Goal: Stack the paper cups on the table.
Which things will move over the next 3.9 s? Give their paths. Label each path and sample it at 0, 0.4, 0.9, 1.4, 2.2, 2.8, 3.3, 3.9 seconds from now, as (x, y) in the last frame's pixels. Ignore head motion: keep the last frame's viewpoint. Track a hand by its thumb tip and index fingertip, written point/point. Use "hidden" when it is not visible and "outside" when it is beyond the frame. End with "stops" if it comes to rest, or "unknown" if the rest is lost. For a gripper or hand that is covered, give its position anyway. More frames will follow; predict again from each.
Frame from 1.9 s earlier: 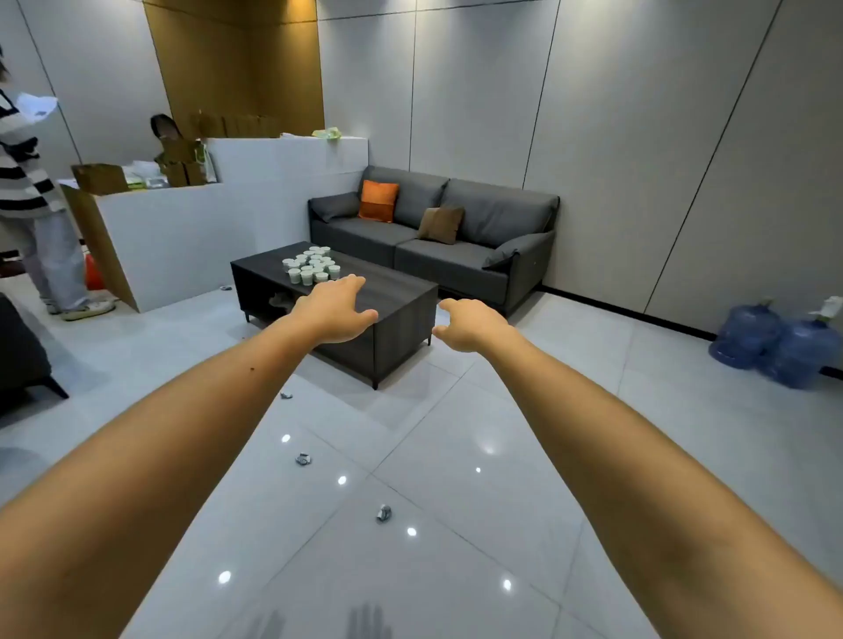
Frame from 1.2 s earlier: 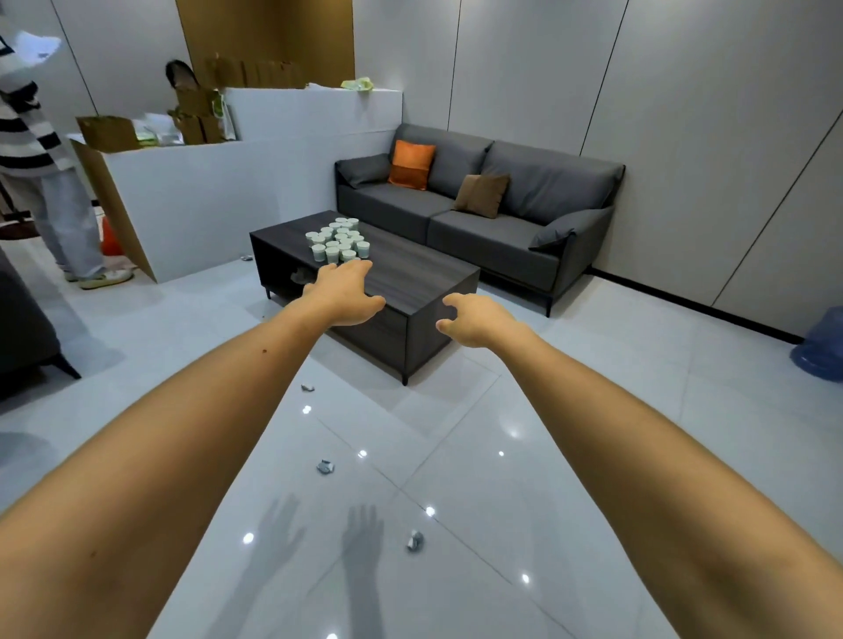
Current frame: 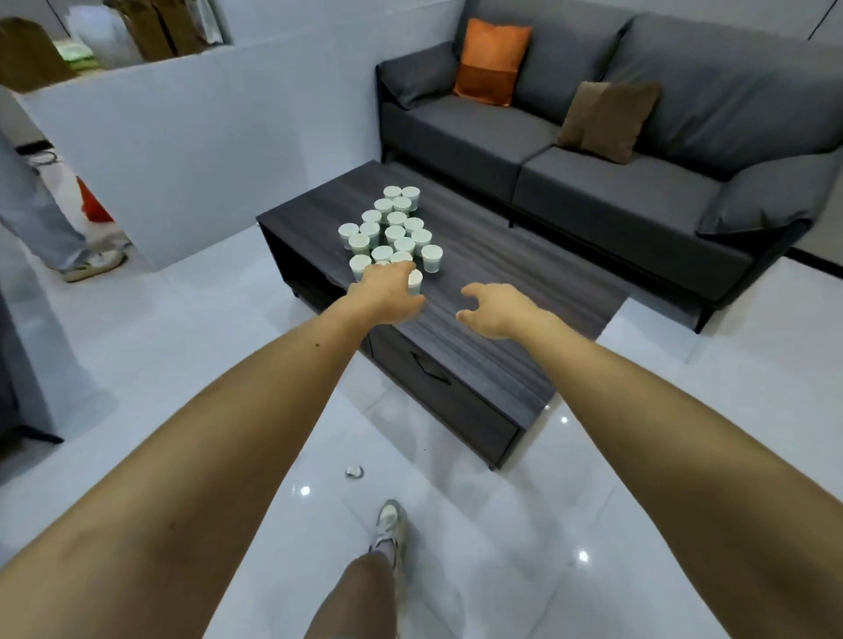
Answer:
blue paper cup: (383, 273) (383, 273) (383, 273) (383, 273) (397, 278) (399, 284) (388, 283) (390, 281)
blue paper cup: (414, 281) (414, 281) (414, 281) (410, 282) (410, 258) (404, 272) (389, 271) hidden
left hand: (419, 297)/(409, 271) (399, 245)/(393, 236) (407, 260)/(402, 248) (398, 279)/(390, 260) (407, 282)/(385, 261) (414, 283)/(394, 260) (403, 275)/(382, 267) (404, 277)/(385, 265)
right hand: (458, 309)/(465, 289) (420, 260)/(429, 249) (415, 262)/(414, 250) (407, 288)/(404, 276) (409, 261)/(410, 259) (401, 277)/(402, 281) (408, 264)/(403, 255) (398, 253)/(395, 253)

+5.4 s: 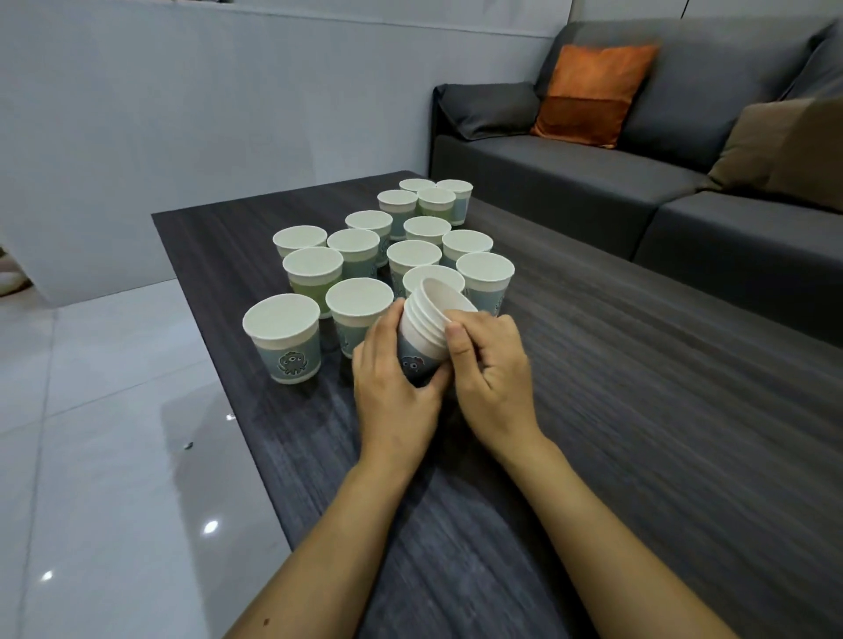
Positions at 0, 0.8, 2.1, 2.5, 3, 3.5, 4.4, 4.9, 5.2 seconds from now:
blue paper cup: (419, 358) (314, 379) (255, 394) (294, 378) (409, 343) (404, 345) (423, 327) (451, 305) (450, 309)
blue paper cup: (286, 339) (286, 339) (310, 344) (356, 271) (422, 287) hidden hidden hidden hidden
blue paper cup: (432, 278) (432, 278) (432, 278) (432, 278) (448, 279) (461, 280) hidden hidden hidden
blue paper cup: (485, 281) (485, 281) (485, 281) (485, 281) (485, 281) (485, 281) (485, 281) (541, 254) (503, 246)
left hand: (457, 350)/(402, 299) (360, 370)/(293, 321) (305, 368)/(211, 344) (342, 367)/(270, 324) (454, 332)/(393, 287) (451, 341)/(391, 288) (459, 326)/(406, 275) (475, 313)/(436, 262) (482, 311)/(437, 263)
right hand: (454, 321)/(431, 320) (370, 342)/(350, 297) (319, 368)/(287, 289) (394, 266)/(387, 260) (447, 290)/(431, 278) (457, 314)/(450, 298) (504, 291)/(517, 244) (547, 272)/(540, 273) (532, 261)/(515, 262)

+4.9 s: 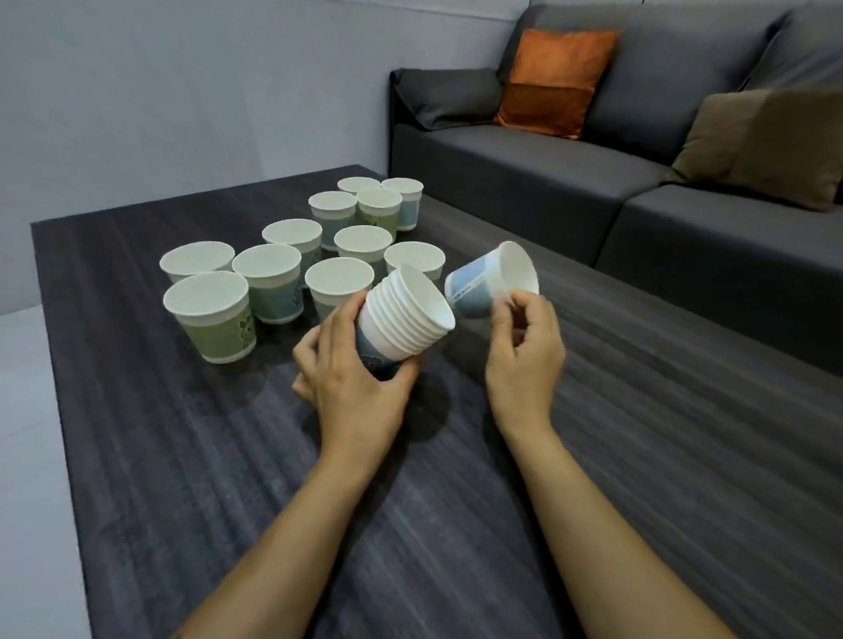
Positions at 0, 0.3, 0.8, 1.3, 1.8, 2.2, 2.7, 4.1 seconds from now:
blue paper cup: (382, 348) (381, 353) (358, 352) (267, 357) (302, 343) (281, 349) (144, 370) (182, 326)
blue paper cup: (491, 281) (438, 279) (388, 295) hidden hidden hidden hidden hidden
blue paper cup: (337, 285) (337, 285) (337, 285) (337, 285) (422, 252) (309, 278) hidden hidden
blue paper cup: (271, 282) (271, 282) (271, 282) (271, 282) (271, 282) (271, 282) (271, 282) (293, 248)
left hand: (415, 353)/(363, 291) (422, 351)/(365, 291) (409, 338)/(335, 287) (322, 351)/(250, 302) (353, 342)/(289, 284) (339, 342)/(271, 295) (215, 353)/(119, 308) (232, 313)/(155, 265)
right hand: (501, 299)/(494, 299) (479, 293)/(459, 294) (402, 323)/(398, 270) (345, 316)/(344, 256) (448, 277)/(434, 276) (324, 300)/(298, 305) (245, 309)/(211, 268) (311, 247)/(301, 271)

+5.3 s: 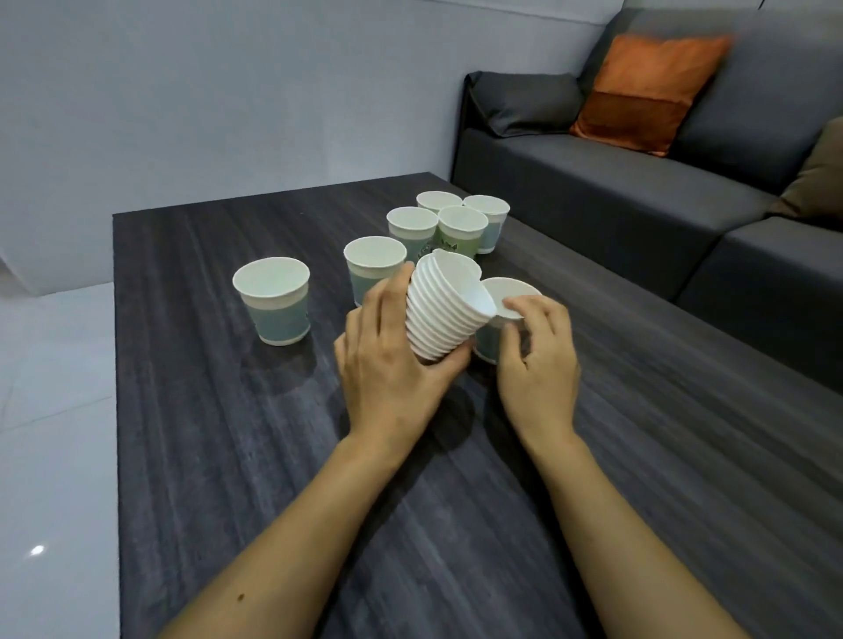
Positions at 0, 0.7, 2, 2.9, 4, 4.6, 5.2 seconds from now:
blue paper cup: (429, 343) (416, 347) (366, 325) (212, 332) (247, 327) (305, 307) (309, 309)
blue paper cup: (502, 316) (453, 276) hidden hidden hidden hidden hidden
blue paper cup: (460, 266) hidden (409, 239) hidden hidden hidden hidden
blue paper cup: (275, 300) (275, 300) (275, 300) hidden (251, 247) hidden hidden
blue paper cup: (374, 265) (374, 265) (374, 265) (374, 265) (374, 265) (374, 265) (396, 218)
left hand: (472, 336)/(406, 263) (455, 345)/(396, 266) (403, 317)/(335, 247) (263, 324)/(164, 243) (303, 309)/(223, 243) (347, 293)/(275, 234) (344, 296)/(276, 234)
right hand: (510, 319)/(501, 296) (479, 291)/(462, 309) (445, 253)/(423, 271) (286, 326)/(266, 257) (293, 267)/(271, 233) (381, 298)/(382, 234) (428, 235)/(414, 243)

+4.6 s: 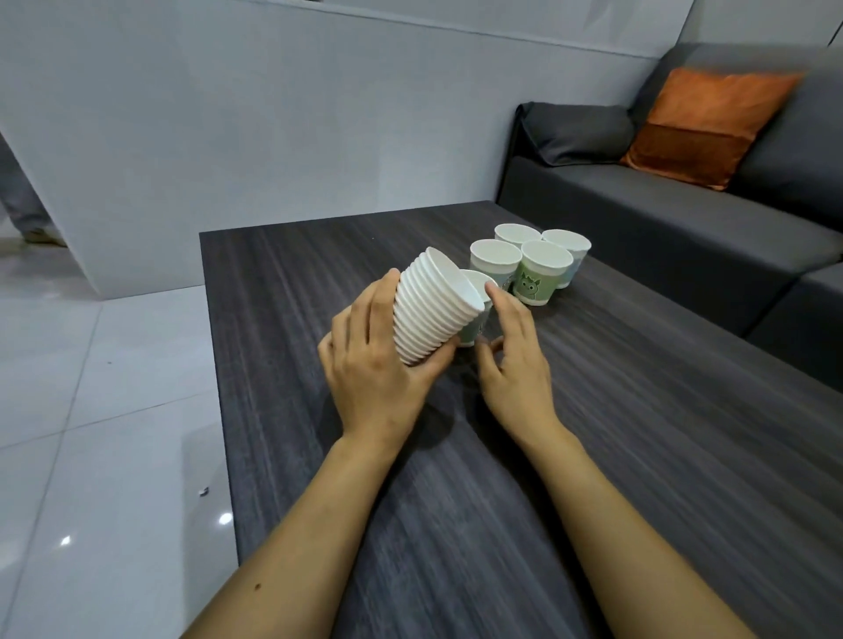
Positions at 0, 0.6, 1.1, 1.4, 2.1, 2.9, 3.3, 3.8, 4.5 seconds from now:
blue paper cup: (414, 344) (417, 345) (417, 345) (426, 342) (433, 288) (420, 285) (459, 274) (463, 279) (449, 270)
blue paper cup: (477, 303) (513, 260) (458, 286) hidden hidden hidden hidden hidden hidden
blue paper cup: (494, 261) (494, 261) (494, 261) (494, 261) (494, 261) (471, 217) hidden hidden hidden
green paper cup: (541, 273) (541, 273) (541, 273) (541, 273) (541, 273) (541, 273) (534, 273) (556, 199) hidden
blue paper cup: (516, 236) (516, 236) (516, 236) (516, 236) (516, 236) (516, 236) (516, 236) (515, 244) (513, 254)
left hand: (455, 331)/(390, 270) (451, 335)/(392, 270) (449, 336)/(399, 275) (461, 340)/(413, 272) (471, 286)/(416, 230) (458, 288)/(416, 227) (491, 272)/(450, 219) (492, 282)/(459, 222) (476, 269)/(439, 216)
right hand: (478, 335)/(485, 272) (544, 278)/(529, 286) (470, 313)/(444, 312) (490, 314)/(481, 274) (486, 299)/(503, 259) (503, 219)/(486, 231) (532, 273)/(544, 240) (576, 207)/(568, 211) (523, 254)/(524, 222)

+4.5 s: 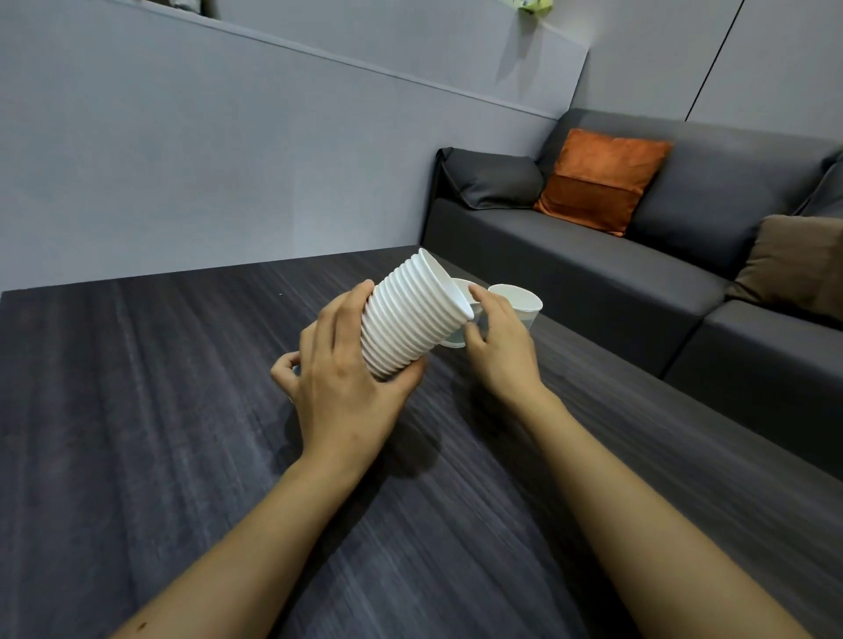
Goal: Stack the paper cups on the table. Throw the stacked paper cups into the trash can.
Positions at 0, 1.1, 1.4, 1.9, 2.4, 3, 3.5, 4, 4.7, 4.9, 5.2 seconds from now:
blue paper cup: (386, 354) (391, 356) (393, 353) (407, 360) (412, 366) (389, 355) (390, 357) (366, 362) hidden hidden hidden
blue paper cup: (460, 316) (452, 261) (435, 271) hidden hidden hidden hidden hidden hidden hidden hidden
blue paper cup: (519, 304) (519, 304) (519, 304) (511, 318) (513, 293) (458, 254) (437, 270) hidden hidden hidden hidden
left hand: (424, 354)/(368, 279) (442, 354)/(375, 266) (449, 350)/(376, 269) (459, 359)/(393, 275) (464, 365)/(400, 278) (445, 348)/(373, 264) (447, 348)/(373, 269) (418, 356)/(355, 286) unknown
right hand: (473, 318)/(471, 278) (480, 271)/(464, 268) (451, 308)/(433, 273) (517, 338)/(529, 294) (513, 306)/(506, 307) (505, 247)/(489, 268) (440, 302)/(425, 308) (400, 324)/(386, 278) unknown

